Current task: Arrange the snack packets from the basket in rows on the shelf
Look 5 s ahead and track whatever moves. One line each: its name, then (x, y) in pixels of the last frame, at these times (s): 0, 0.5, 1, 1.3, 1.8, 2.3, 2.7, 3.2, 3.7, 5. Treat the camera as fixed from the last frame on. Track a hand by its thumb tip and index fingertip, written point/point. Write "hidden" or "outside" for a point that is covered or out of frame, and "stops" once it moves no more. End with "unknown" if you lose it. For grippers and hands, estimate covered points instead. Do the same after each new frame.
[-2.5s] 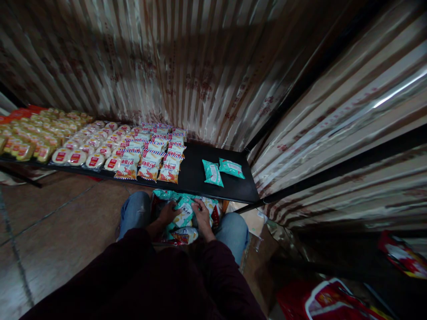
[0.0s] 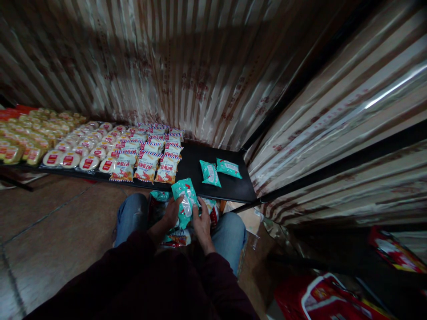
teal snack packet: (185, 200) (189, 200) (189, 200) (192, 197) (196, 193) (195, 183) (194, 176) (194, 167) (198, 165) (197, 148)
left hand: (182, 201)/(184, 200) (187, 195)/(189, 198) (188, 197)/(192, 198) (189, 198)/(195, 192) (192, 202)/(192, 191) (187, 192)/(185, 181) (186, 184)/(184, 175) (186, 174)/(185, 166) (191, 171)/(190, 164) (194, 158)/(191, 152)
right hand: (196, 205)/(198, 198) (201, 206)/(201, 200) (199, 207)/(198, 202) (193, 208)/(197, 198) (195, 206)/(196, 198) (198, 193)/(196, 191) (198, 184)/(198, 179) (196, 175)/(200, 167) (201, 174)/(204, 166) (199, 157)/(201, 154)

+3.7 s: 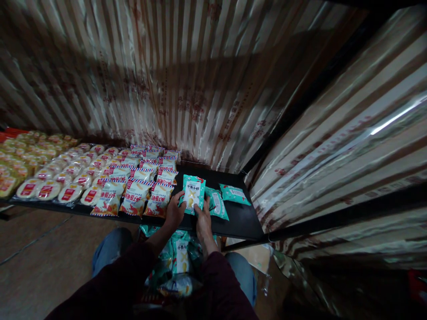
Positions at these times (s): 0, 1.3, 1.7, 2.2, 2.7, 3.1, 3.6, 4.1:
teal snack packet: (193, 195) (192, 173) (190, 168) (187, 167) stops
left hand: (185, 202)/(184, 192) (189, 184)/(186, 177) (188, 181)/(187, 175) (187, 178)/(188, 172) (186, 176)/(187, 172) (188, 175)/(188, 173) (189, 181)/(191, 179) (187, 198)/(191, 197)
right hand: (196, 206)/(200, 195) (194, 182)/(197, 178) (193, 177)/(194, 172) (191, 173)/(192, 169) (190, 172)/(192, 167) (190, 175)/(191, 168) (190, 182)/(191, 175) (188, 199)/(185, 193)

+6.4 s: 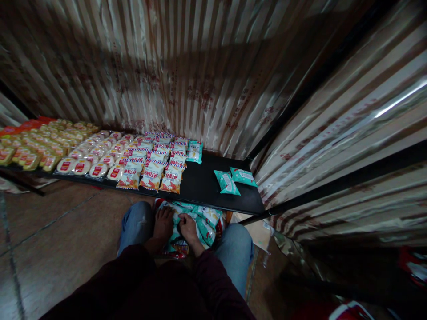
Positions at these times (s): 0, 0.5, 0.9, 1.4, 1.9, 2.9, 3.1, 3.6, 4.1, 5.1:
teal snack packet: (173, 219) (175, 218) (176, 219) (177, 221) (182, 221) (191, 220) (194, 218) (197, 216) (197, 214) (188, 212)
left hand: (169, 222)/(175, 211) (170, 221)/(168, 211) (173, 224)/(171, 211) (175, 225)/(174, 210) (180, 215)/(178, 213) (185, 212)/(187, 212) (187, 215)/(186, 208) (186, 214)/(192, 208) (193, 215)/(190, 203) unknown
right hand: (183, 221)/(177, 216) (184, 229)/(176, 229) (186, 216)/(181, 213) (181, 215)/(180, 218) unknown

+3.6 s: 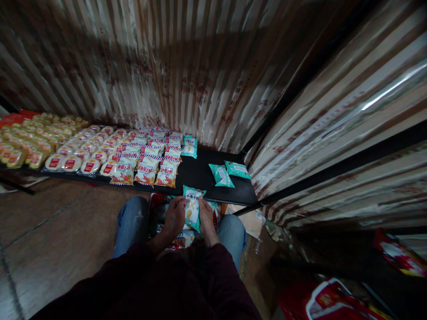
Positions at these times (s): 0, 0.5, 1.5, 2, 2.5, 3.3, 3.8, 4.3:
teal snack packet: (192, 208) (192, 206) (184, 205) (184, 204) (185, 203) (191, 204) (196, 203) (195, 199)

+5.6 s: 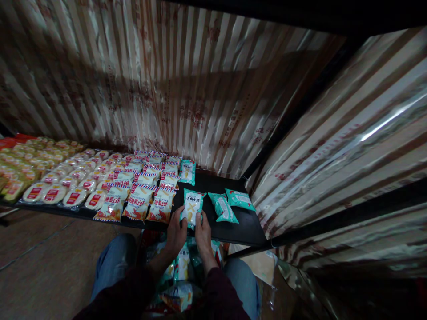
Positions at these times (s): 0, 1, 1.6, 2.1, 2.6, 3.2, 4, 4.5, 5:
teal snack packet: (191, 209) (190, 185) (190, 178) stops
left hand: (184, 218)/(185, 208) (189, 196)/(188, 189) (189, 190)/(189, 182) (189, 192)/(188, 183) (190, 190)/(190, 181) (191, 190)/(191, 181) (188, 190)/(189, 183) stops
right hand: (200, 214)/(199, 209) (196, 188)/(195, 186) (194, 181)/(193, 179) (194, 181)/(196, 181) (192, 182)/(195, 182) (193, 181)/(195, 182) (191, 184)/(195, 178) (189, 188)/(190, 180) (190, 191)/(192, 181)

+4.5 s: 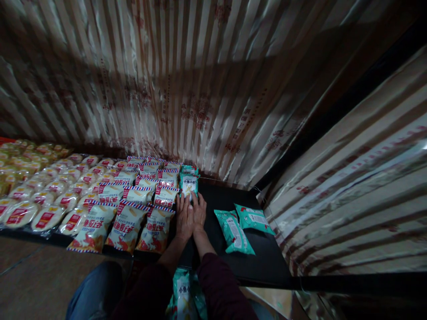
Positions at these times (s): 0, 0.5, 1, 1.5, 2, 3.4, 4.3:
white and orange snack packet: hidden hidden outside outside outside outside (177, 307)
left hand: (189, 207)/(189, 196) (188, 207)/(189, 197) (190, 221)/(192, 215) (185, 268)/(193, 256) outside outside (159, 292)/(160, 306)
right hand: (190, 203)/(192, 193) (191, 207)/(193, 194) (198, 224)/(199, 210) (191, 263)/(187, 244) outside/(171, 313) (184, 316)/(179, 311) (195, 312)/(189, 298)

